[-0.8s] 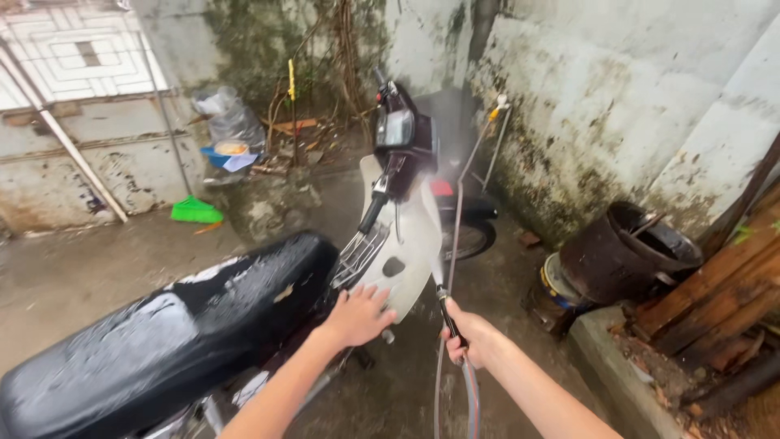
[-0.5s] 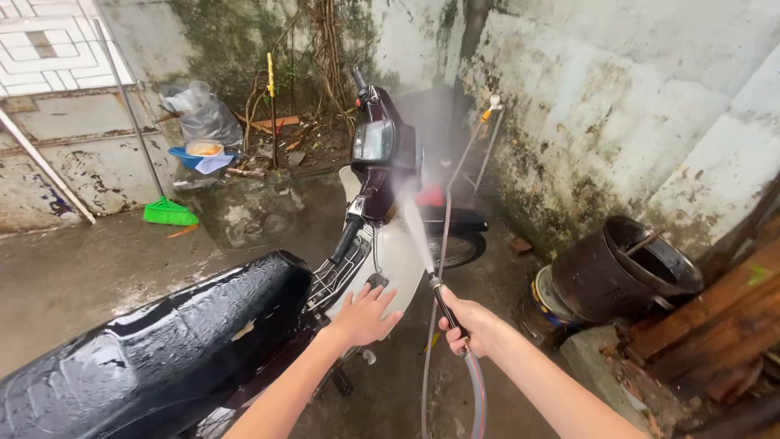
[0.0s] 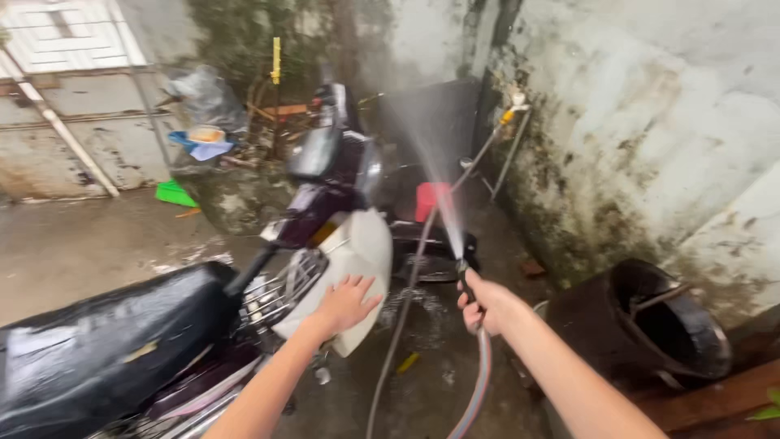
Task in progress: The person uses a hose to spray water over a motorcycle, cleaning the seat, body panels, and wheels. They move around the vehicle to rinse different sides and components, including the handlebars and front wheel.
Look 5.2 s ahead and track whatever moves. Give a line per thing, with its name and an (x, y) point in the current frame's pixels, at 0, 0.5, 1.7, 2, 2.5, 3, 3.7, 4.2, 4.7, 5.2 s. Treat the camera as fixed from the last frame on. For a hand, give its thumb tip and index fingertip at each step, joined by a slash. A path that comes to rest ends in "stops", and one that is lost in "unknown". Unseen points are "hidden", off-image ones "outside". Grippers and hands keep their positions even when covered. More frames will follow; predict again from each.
grey hose with black spray nozzle: (469, 293) (521, 325) (478, 108) (467, 93) (440, 98) (437, 116) (419, 152) (437, 141) (431, 152) (430, 133)
left hand: (380, 293)/(374, 280) (440, 285)/(428, 273) (440, 143)/(426, 146) (446, 119)/(422, 128) (446, 115)/(422, 122) (439, 134)/(420, 148) (464, 125)/(450, 145) (471, 117)/(462, 139) (484, 114)/(477, 137) (481, 117)/(473, 140)
right hand: (466, 271)/(459, 289) (513, 309)/(514, 325) (464, 103)/(471, 116) (454, 89)/(461, 99) (430, 93)/(434, 104) (431, 113)/(433, 126) (415, 152)/(416, 161) (434, 140)/(440, 145) (427, 155)/(434, 153) (428, 132)/(431, 138)

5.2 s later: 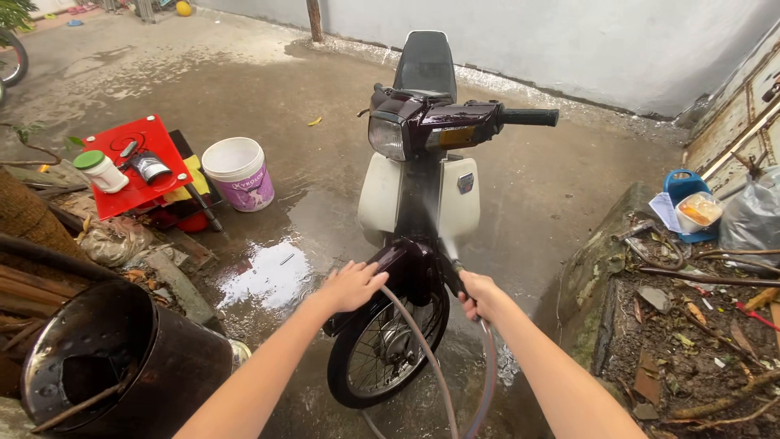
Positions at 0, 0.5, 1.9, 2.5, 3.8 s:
grey hose with black spray nozzle: (467, 287) (503, 321) (466, 372) (366, 304) (352, 346)
left hand: (389, 272)/(379, 264) (443, 299)/(431, 285) (399, 319)/(393, 307) (286, 280)/(292, 274) (294, 277)/(304, 270)
right hand: (461, 269)/(457, 281) (497, 302)/(494, 314) (459, 354)/(463, 372) (361, 293)/(359, 303) (339, 328)/(349, 331)

